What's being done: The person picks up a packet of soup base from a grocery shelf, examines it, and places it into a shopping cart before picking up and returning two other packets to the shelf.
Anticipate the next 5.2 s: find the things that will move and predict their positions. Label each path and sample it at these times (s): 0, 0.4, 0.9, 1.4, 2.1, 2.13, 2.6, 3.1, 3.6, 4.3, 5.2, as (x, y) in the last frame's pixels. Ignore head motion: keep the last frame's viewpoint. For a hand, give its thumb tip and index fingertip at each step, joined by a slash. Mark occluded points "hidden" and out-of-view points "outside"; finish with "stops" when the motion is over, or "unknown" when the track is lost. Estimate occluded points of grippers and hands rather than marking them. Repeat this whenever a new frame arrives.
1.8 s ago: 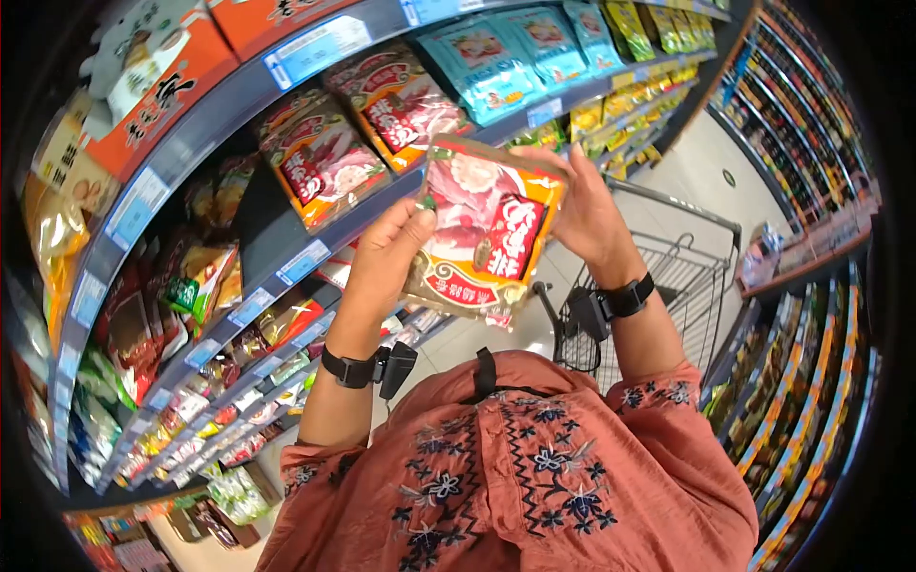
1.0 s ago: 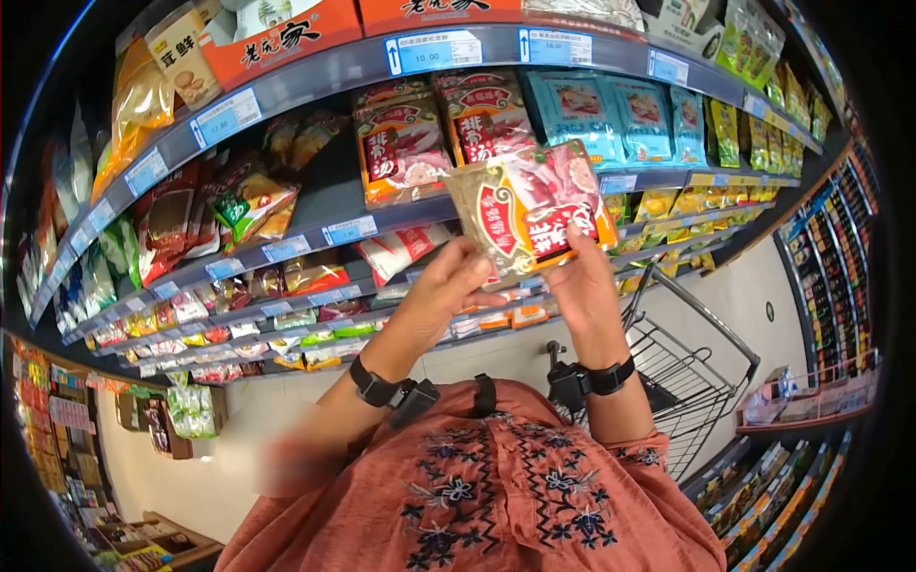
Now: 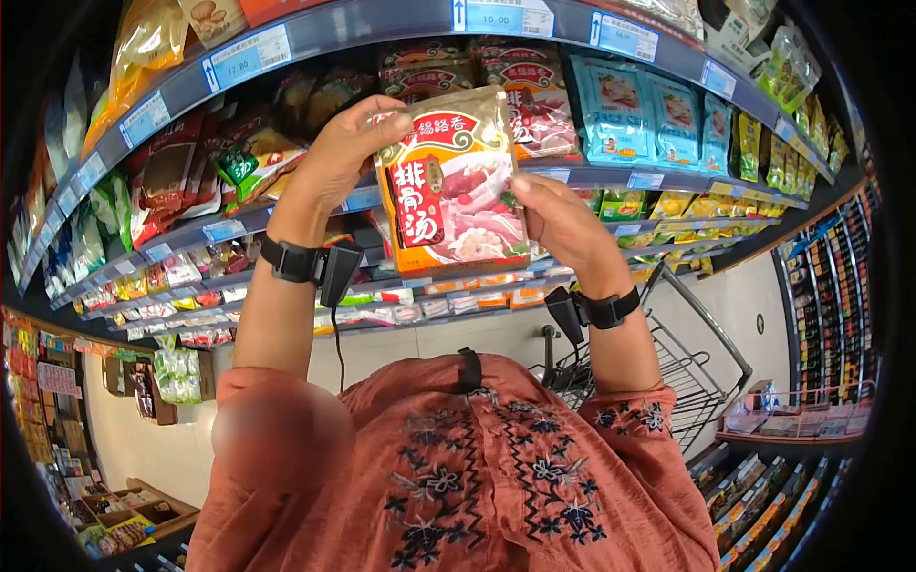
red pork rib soup base packet: (452, 183) (453, 178) (490, 193) (498, 186) (457, 163) (457, 163) (455, 168) (438, 163) (443, 163) (438, 163) (429, 151)
left hand: (407, 116)/(408, 109) (421, 115)/(417, 110) (388, 48)/(379, 55) (402, 66)/(399, 53) (383, 80)/(397, 51) (382, 80)/(396, 51) (383, 79)/(411, 57) (376, 74)/(403, 45) (388, 74)/(417, 44) (386, 73)/(423, 45) (377, 56)/(396, 31)
right hand: (515, 175)/(491, 192) (489, 174)/(470, 174) (512, 183)/(494, 171) (520, 177)/(502, 158) (470, 147)/(458, 145) (470, 147)/(457, 146) (470, 148)/(466, 157) (456, 135)/(458, 137) (462, 138)/(458, 139) (460, 135)/(460, 134) (451, 125)/(454, 124)

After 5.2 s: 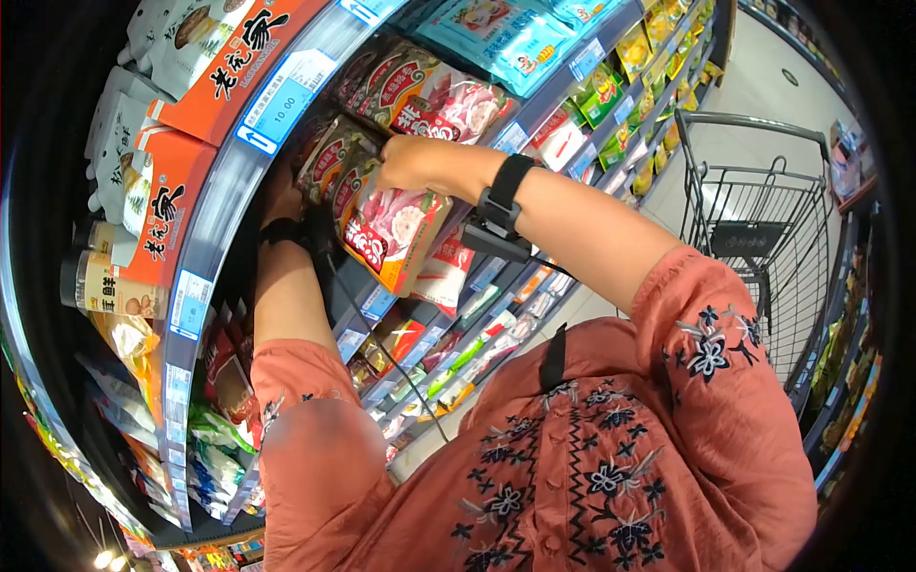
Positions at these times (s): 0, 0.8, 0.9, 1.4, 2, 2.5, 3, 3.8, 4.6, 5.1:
red pork rib soup base packet: (391, 222) (379, 211) (380, 209) (381, 210) (360, 179) (347, 179) stops
green chicken soup base packet: (254, 354) (254, 354) (254, 354) (254, 354) (254, 354) (254, 354) (254, 354) (276, 337) (277, 307) (291, 285)
left hand: (294, 181)/(289, 150) (300, 163)/(314, 168) (303, 163)/(318, 162) (308, 163)/(314, 154) (294, 195)/(289, 162) (339, 182)/(325, 168) (388, 187)/(366, 171) (278, 343)/(267, 370) (261, 322)/(260, 320) (272, 299)/(274, 297)
right hand: (384, 187)/(389, 180) (380, 173)/(383, 172) (380, 185)/(381, 167) (380, 184)/(379, 163) (350, 148)/(344, 132) (343, 143)/(342, 123) (345, 165)/(334, 144) (353, 152)/(349, 159) (355, 156)/(350, 162) (357, 158)/(363, 176)

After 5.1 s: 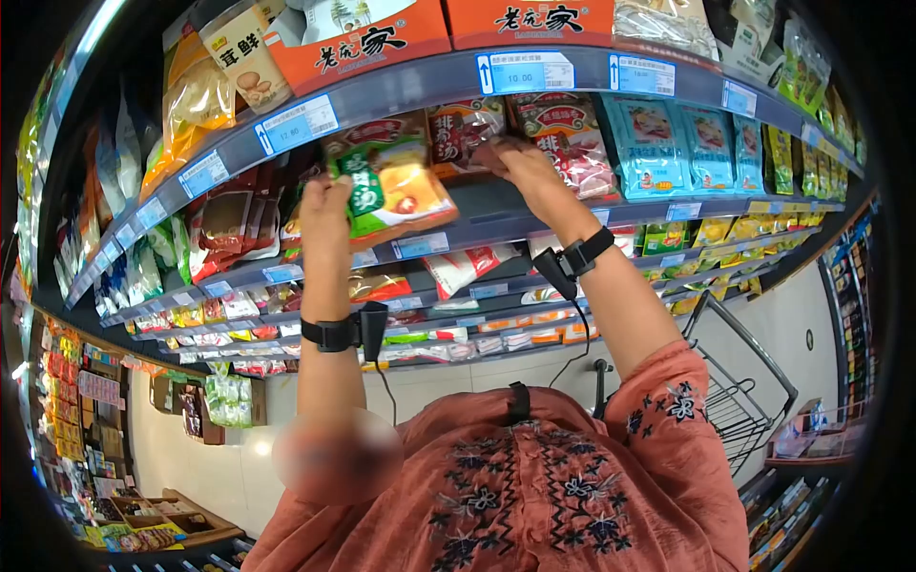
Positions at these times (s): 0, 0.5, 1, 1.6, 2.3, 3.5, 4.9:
green chicken soup base packet: (386, 183) (397, 192) (420, 207) (558, 236) (634, 259) (504, 218) (468, 170)
left hand: (344, 178)/(346, 177) (355, 194)/(358, 195) (375, 213)/(379, 212) (508, 238)/(513, 234) (597, 289)/(597, 268) (484, 255)/(486, 239) (452, 221)/(452, 204)
right hand: (498, 139)/(484, 153) (495, 149)/(486, 165) (504, 160)/(490, 168) (578, 263)/(566, 247) (653, 279)/(629, 267) (539, 230)/(523, 224) (514, 189)/(503, 187)

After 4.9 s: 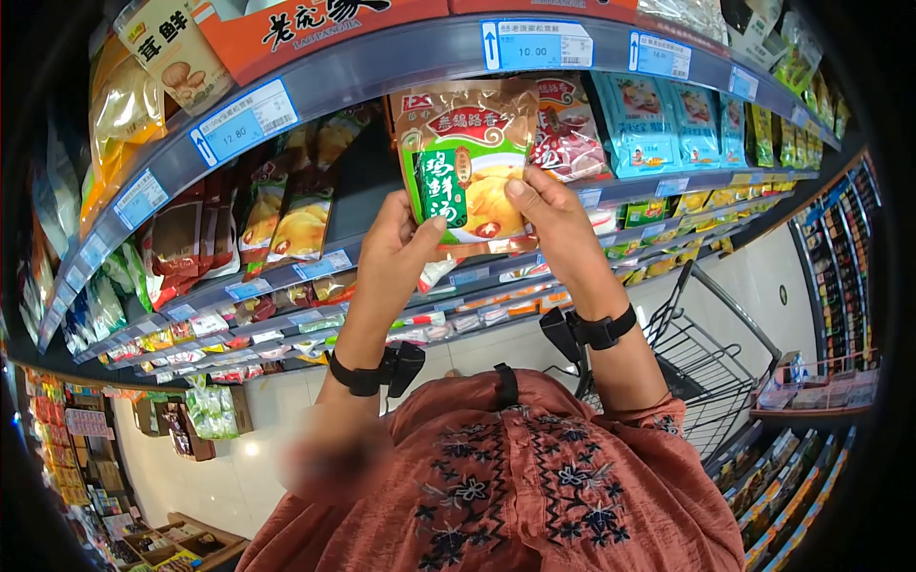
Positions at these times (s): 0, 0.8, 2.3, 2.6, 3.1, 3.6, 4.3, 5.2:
green chicken soup base packet: (467, 164) (471, 240) (453, 140) stops
green chicken soup base packet: (262, 219) (262, 219) (262, 219) (262, 219) (262, 219) (262, 219) (262, 219) (255, 180)
left hand: (440, 220)/(437, 198) (455, 284)/(449, 261) (429, 157)/(422, 158) (433, 163)/(415, 160) (433, 161)/(398, 157) (447, 189)/(417, 176) (285, 244)/(263, 228) (289, 198)/(269, 188)
right hand: (514, 180)/(495, 176) (513, 248)/(492, 241) (510, 211)/(508, 178) (493, 216)/(492, 178) (483, 220)/(489, 180) (488, 221)/(496, 182) (490, 259)/(481, 241) (441, 280)/(434, 269)

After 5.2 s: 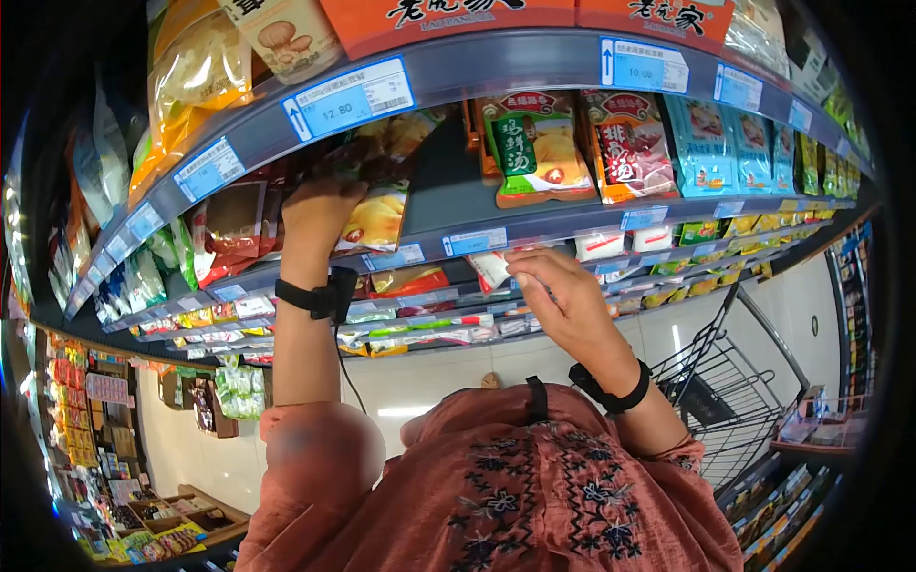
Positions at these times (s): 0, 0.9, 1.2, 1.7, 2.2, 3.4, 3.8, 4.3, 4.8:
green chicken soup base packet: (326, 164) (356, 157) (520, 273) (618, 288) (632, 268) (605, 268) (619, 286) (629, 278) (642, 359)
left hand: (362, 186)/(339, 175) (331, 193)/(325, 166) (453, 309)/(490, 280) (551, 313)/(541, 281) (599, 316)/(586, 312) (591, 294)/(574, 264) (594, 293)/(585, 260) (597, 312)/(584, 277) (644, 359)/(640, 307)
right hand: (526, 283)/(519, 271) (531, 281)/(510, 278) (613, 247)/(539, 274) (651, 323)/(642, 274) (649, 330)/(652, 271) (642, 341)/(618, 330) (658, 343)/(640, 346) (675, 314)/(661, 291) (672, 353)/(650, 339)

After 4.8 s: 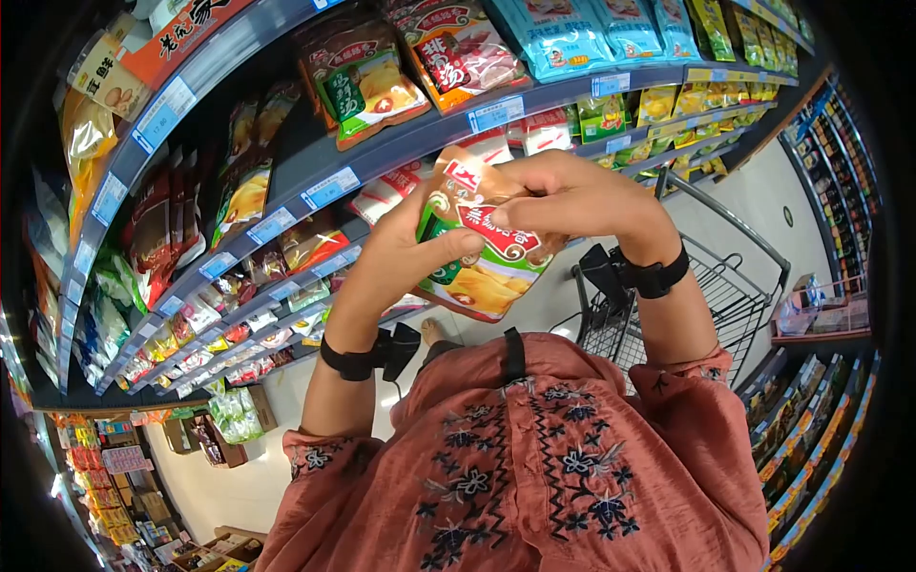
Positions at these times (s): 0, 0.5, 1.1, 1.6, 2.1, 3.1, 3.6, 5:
green chicken soup base packet: (484, 239) (431, 192) (433, 198) (429, 199) (475, 154) (405, 186) (400, 183) (363, 95)
left hand: (479, 236)/(470, 187) (404, 168)/(400, 145) (394, 166)/(394, 150) (374, 160)/(390, 149) (405, 190)/(382, 157) (348, 181)/(399, 159) (350, 179)/(403, 160) (337, 91)/(341, 79)
right hand: (501, 217)/(484, 214) (482, 155)/(466, 163) (461, 155)/(446, 158) (458, 183)/(443, 170) (492, 166)/(494, 156) (503, 199)/(487, 213) (475, 205)/(463, 196) (446, 103)/(428, 81)

